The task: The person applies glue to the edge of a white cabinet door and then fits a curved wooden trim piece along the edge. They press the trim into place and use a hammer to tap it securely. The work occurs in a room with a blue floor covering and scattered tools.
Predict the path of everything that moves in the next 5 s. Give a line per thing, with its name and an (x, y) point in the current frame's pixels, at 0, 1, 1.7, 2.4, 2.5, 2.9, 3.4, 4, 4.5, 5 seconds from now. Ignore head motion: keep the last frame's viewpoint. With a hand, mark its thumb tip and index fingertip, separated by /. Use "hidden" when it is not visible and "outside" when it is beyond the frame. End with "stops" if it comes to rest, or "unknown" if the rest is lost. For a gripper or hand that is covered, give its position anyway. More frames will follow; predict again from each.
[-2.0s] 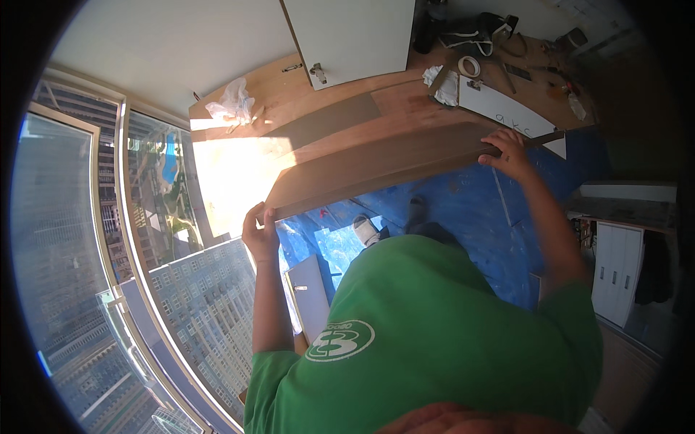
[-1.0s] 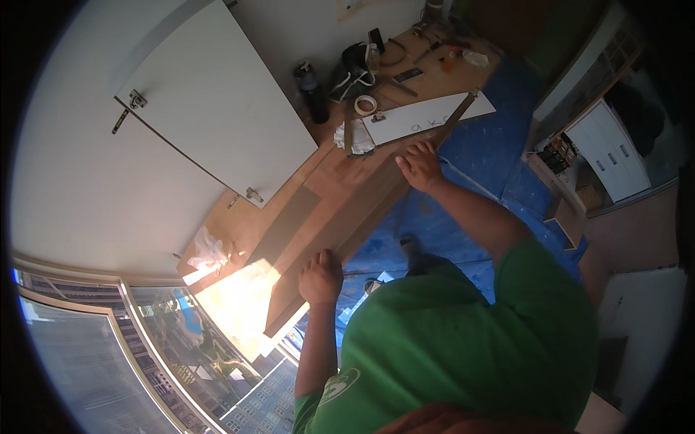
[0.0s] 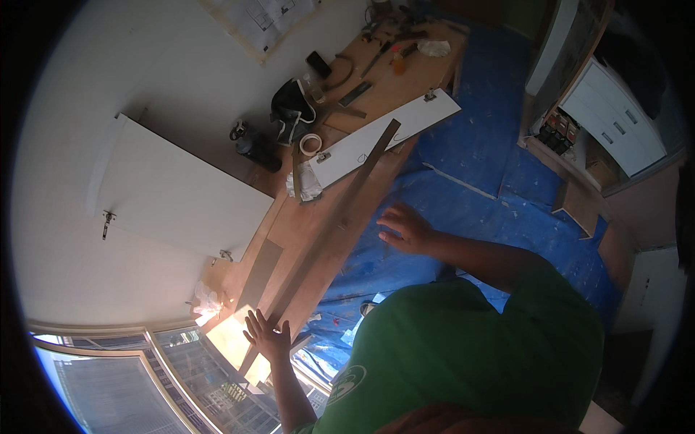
long wooden panel with edge trim strip: (324, 237) (314, 251) (314, 251) (314, 251) (314, 251) (314, 251) (314, 251) (314, 251) (314, 251) (317, 263)
claw hammer: hidden (446, 28) (446, 28) (444, 28) (443, 30) (440, 23) (461, 41) (492, 73) (491, 85) (528, 168)
left hand: (285, 320)/(256, 310) (402, 227)/(399, 236) (436, 214)/(441, 224) (487, 161)/(491, 177) (494, 162)/(497, 177) (499, 174)/(501, 182) (478, 192)/(487, 206) (450, 283)/(454, 286) (376, 263)/(358, 271) (290, 323)/(270, 308)
right hand: (384, 238)/(385, 226) (514, 174)/(516, 175) (473, 66)/(474, 65) (452, 44)/(455, 40) (452, 44)/(456, 42) (446, 33)/(448, 37) (472, 42)/(474, 47) (491, 77)/(495, 80) (490, 91)/(495, 96) (527, 153)/(530, 162)

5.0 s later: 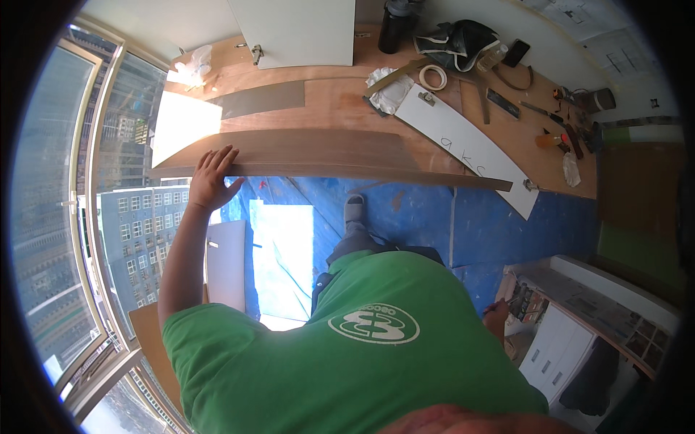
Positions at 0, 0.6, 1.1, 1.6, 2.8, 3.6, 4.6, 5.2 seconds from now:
long wooden panel with edge trim strip: (315, 157) (322, 140) (314, 151) (280, 152) (293, 153) (301, 152) (315, 141) (311, 139)
claw hammer: (494, 307) (436, 310) (430, 200) (379, 166) (434, 170) (383, 166) (425, 167) (438, 175)
left hand: (236, 177)/(235, 147) (227, 160)/(226, 150) (202, 162)/(210, 145) (200, 162)/(205, 158) (200, 162)/(207, 154) (194, 163)/(206, 150) stops
right hand: (505, 297)/(498, 303) (457, 297)/(444, 298) (423, 214)/(408, 218) (383, 187)/(375, 201) (429, 186)/(413, 196) (376, 180)/(369, 194) (414, 181)/(403, 192) (423, 191)/(408, 202)

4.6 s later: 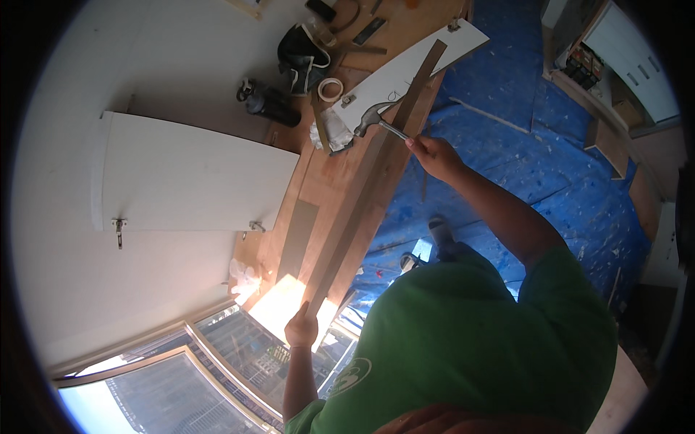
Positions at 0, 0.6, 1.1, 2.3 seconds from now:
claw hammer: (390, 128) (398, 121) (393, 127) (366, 187)
right hand: (407, 141)/(418, 154) (416, 136)/(425, 153) (406, 148)/(416, 161) (380, 201)/(393, 212)

